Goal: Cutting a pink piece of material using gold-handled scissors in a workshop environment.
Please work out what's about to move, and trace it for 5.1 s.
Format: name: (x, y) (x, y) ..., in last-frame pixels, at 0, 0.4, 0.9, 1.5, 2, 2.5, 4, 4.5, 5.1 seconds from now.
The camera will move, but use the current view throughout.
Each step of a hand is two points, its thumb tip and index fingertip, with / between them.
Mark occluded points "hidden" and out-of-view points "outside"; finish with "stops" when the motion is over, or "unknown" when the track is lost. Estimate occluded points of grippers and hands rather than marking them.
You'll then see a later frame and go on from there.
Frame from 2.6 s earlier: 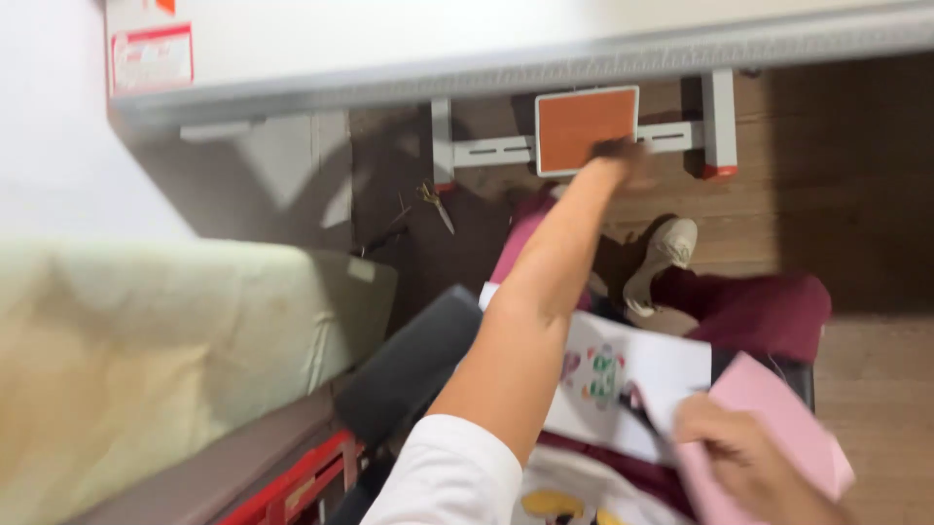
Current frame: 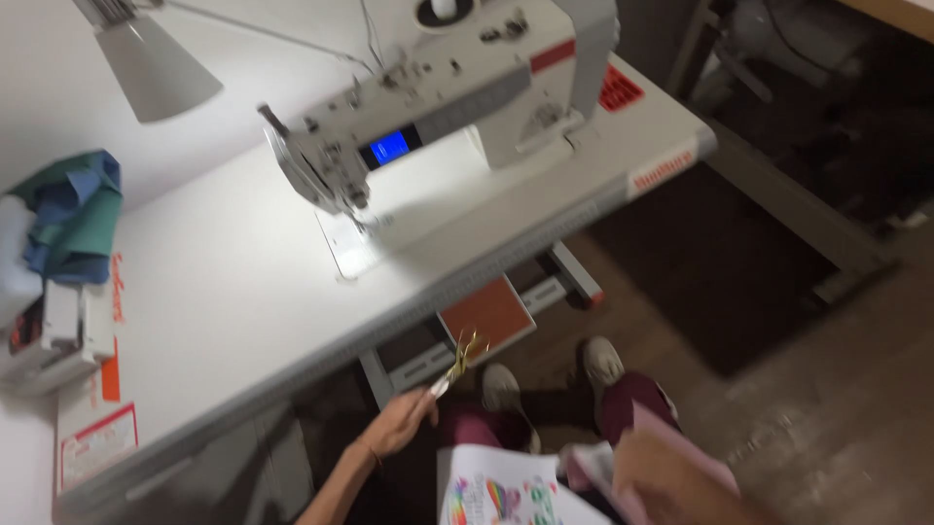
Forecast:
gold-handled scissors: (457, 366) (604, 329) (702, 318) (746, 292) (884, 312) (673, 479) (778, 506) outside outside
pink sheet of material: (674, 455) outside outside outside outside outside outside stops
black and white material with metal snaps: (584, 470) (660, 472) (707, 501) outside outside outside outside outside outside
left hand: (431, 399)/(432, 423) (606, 483)/(599, 385) (760, 462)/(708, 431) (812, 479)/(753, 445) outside/(803, 483) outside outside outside outside
right hand: (633, 478)/(648, 507) (815, 432)/(836, 480) outside/(930, 348) (858, 499)/(899, 464) outside (747, 494)/(754, 460) outside outside outside

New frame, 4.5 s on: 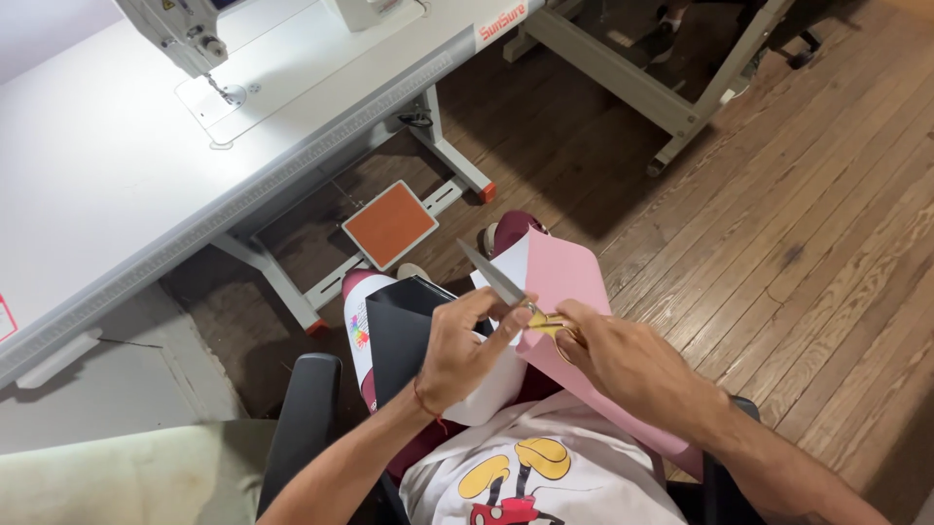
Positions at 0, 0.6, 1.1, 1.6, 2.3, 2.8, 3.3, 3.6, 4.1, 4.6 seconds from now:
gold-handled scissors: (531, 311) (536, 331) (663, 359) (660, 276) (674, 405) (569, 450) (549, 445) (550, 438) (729, 351) (720, 273)
pink sheet of material: (569, 299) (569, 299) (569, 299) (587, 333) (560, 305) (606, 333) (603, 343) (602, 342) (588, 340) (598, 322)
black and white material with metal snaps: (423, 343) (431, 345) (434, 337) (457, 352) (456, 360) (473, 367) (464, 365) (463, 359) (463, 355) (464, 343)
left hand: (533, 317)/(528, 316) (530, 315)/(528, 328) (530, 371)/(516, 337) (541, 391)/(518, 392) (503, 346)/(482, 365) (519, 370)/(486, 382) (519, 374)/(489, 382) (529, 388)/(530, 397) (525, 402)/(503, 403) (548, 399)/(536, 409)
right hand: (566, 347)/(568, 319) (590, 359)/(554, 336) (613, 435)/(613, 402) (576, 334)/(605, 312) (672, 417)/(640, 435) (604, 513)/(569, 497) (543, 489)/(538, 481) (541, 476)/(539, 473) (624, 388)/(673, 330) (635, 322)/(672, 301)

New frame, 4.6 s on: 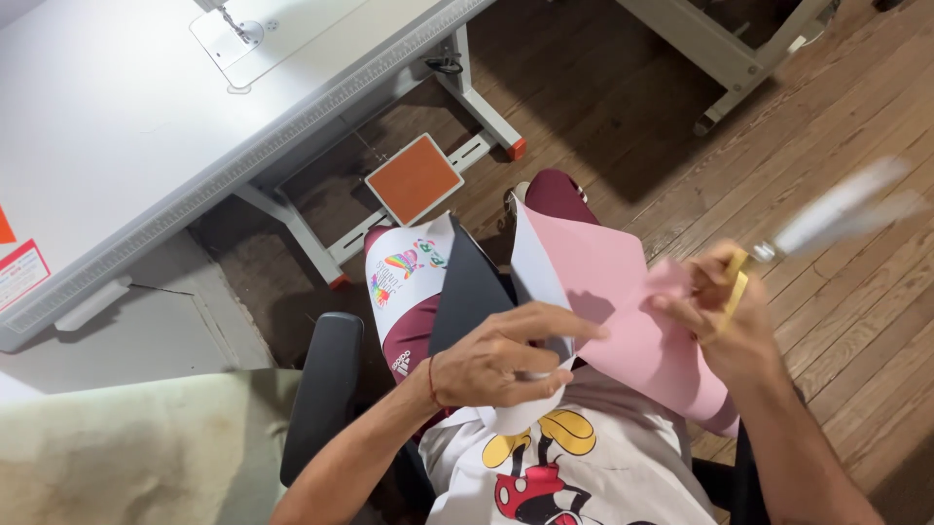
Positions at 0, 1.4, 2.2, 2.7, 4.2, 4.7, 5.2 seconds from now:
gold-handled scissors: (763, 254) (570, 414) (567, 413) (566, 408) (563, 412) (606, 403) (699, 344)
pink sheet of material: (625, 303) (614, 327) (613, 319) (611, 319) (614, 328) (620, 326) (598, 289)
black and white material with metal snaps: (482, 318) (479, 348) (479, 353) (476, 354) (480, 356) (481, 337) (487, 329)
left hand: (567, 380)/(553, 388) (529, 346)/(480, 346) (515, 336)/(476, 333) (518, 335)/(479, 341) (504, 357)/(470, 352) (528, 372)/(497, 368) (572, 395)/(560, 396)
right hand: (664, 303)/(707, 282) (587, 470)/(568, 455) (581, 468)/(557, 438) (576, 459)/(561, 445) (572, 464)/(555, 441) (600, 462)/(585, 430) (606, 394)/(648, 344)

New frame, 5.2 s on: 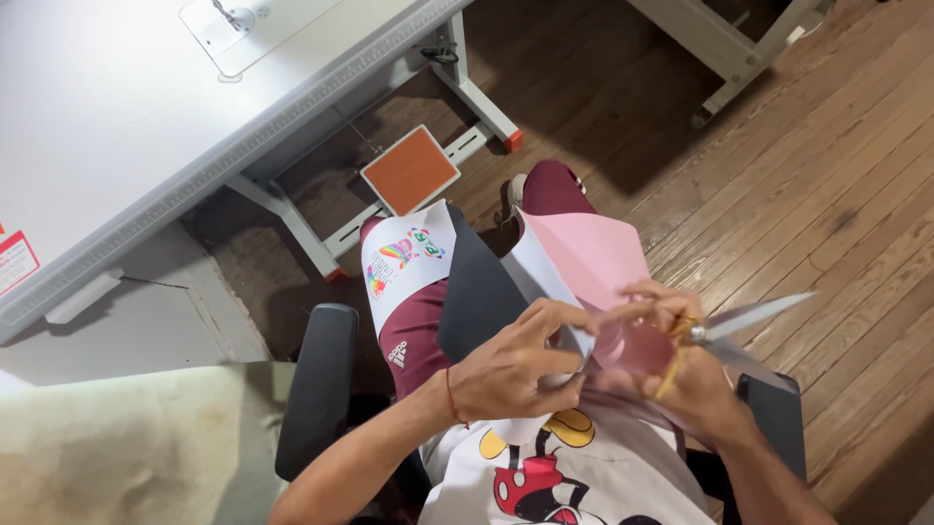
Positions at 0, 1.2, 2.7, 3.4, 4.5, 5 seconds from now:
gold-handled scissors: (700, 334) (642, 462) (581, 411) (690, 346) (776, 339) (609, 423)
pink sheet of material: (601, 277) (616, 313) (609, 305) (599, 277) (591, 281) (597, 295)
black and white material with metal snaps: (486, 318) (489, 336) (478, 331) (469, 324) stops
left hand: (572, 385)/(559, 386) (557, 350)/(554, 340) (554, 353)/(558, 349) (567, 373)/(556, 369) (557, 343)/(558, 340) (556, 348)/(555, 332)
right hand: (605, 384)/(649, 334) (673, 488)/(642, 501) (568, 446)/(566, 451) (607, 356)/(644, 344) (698, 403)/(687, 386) (632, 472)/(597, 451)

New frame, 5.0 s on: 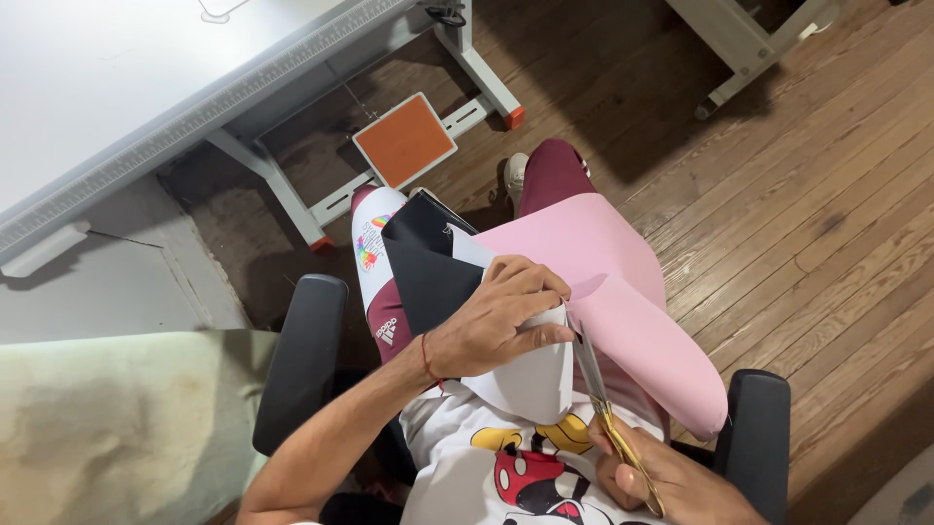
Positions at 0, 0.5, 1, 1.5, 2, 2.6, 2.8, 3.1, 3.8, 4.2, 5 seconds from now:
gold-handled scissors: (606, 417) (594, 405) (598, 389) (699, 357) (726, 298) (787, 371) (620, 424) (616, 423) (622, 391) (732, 371) (843, 364)
pink sheet of material: (610, 289) (610, 289) (606, 287) (596, 276) (596, 271) (592, 277) (602, 292) (606, 297) (599, 289) (594, 272) (599, 291)
left hand: (565, 340)/(561, 323) (564, 338)/(565, 324) (569, 355)/(572, 352) (580, 369)/(576, 359) (575, 359)/(552, 336) (569, 339)/(564, 330) (571, 344)/(560, 331) (570, 355)/(566, 331) (580, 377)/(578, 368) (582, 378)/(570, 371) (568, 346)/(562, 337)
right hand: (629, 468)/(590, 443) (601, 454)/(583, 439) (601, 438)/(574, 414) (611, 369)/(658, 358) (620, 348)/(666, 316) (709, 402)/(697, 415) (649, 492)/(615, 465) (644, 489)/(609, 466) (635, 450)/(607, 422) (614, 379)/(624, 357) (768, 429)/(731, 367)

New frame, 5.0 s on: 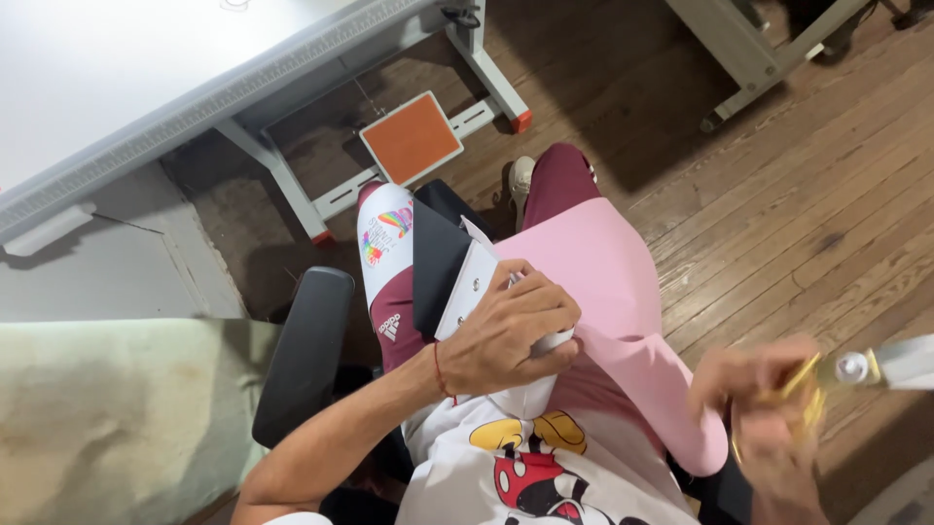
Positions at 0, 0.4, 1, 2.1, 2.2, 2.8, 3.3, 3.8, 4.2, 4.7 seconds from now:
gold-handled scissors: (846, 370) (615, 428) (614, 427) (592, 399) (591, 398) (588, 395) (757, 405) (659, 352) (755, 380) (759, 318)
pink sheet of material: (606, 292) (610, 302) (608, 303) (623, 312) (623, 312) (621, 312) (615, 300) (614, 294) (620, 298) (598, 275)
black and white material with metal snaps: (467, 292) (464, 294) (463, 295) (475, 306) (476, 306) (471, 302) (471, 304) (468, 301) (484, 280) (477, 282)
left hand: (574, 345)/(567, 337) (570, 342)/(571, 323) (557, 345)/(558, 325) (562, 343)/(571, 329) (564, 342)/(570, 328) (565, 347)/(565, 335) (571, 366)/(571, 353) (569, 364)/(570, 353) (573, 344)/(581, 333) (574, 345)/(573, 336)
right hand: (772, 432)/(735, 371) (636, 491)/(601, 460) (638, 492)/(607, 460) (588, 450)/(573, 428) (583, 445)/(575, 432) (584, 445)/(572, 420) (633, 445)/(653, 409) (617, 400)/(651, 379) (626, 389)/(656, 332) (635, 351)/(680, 325)

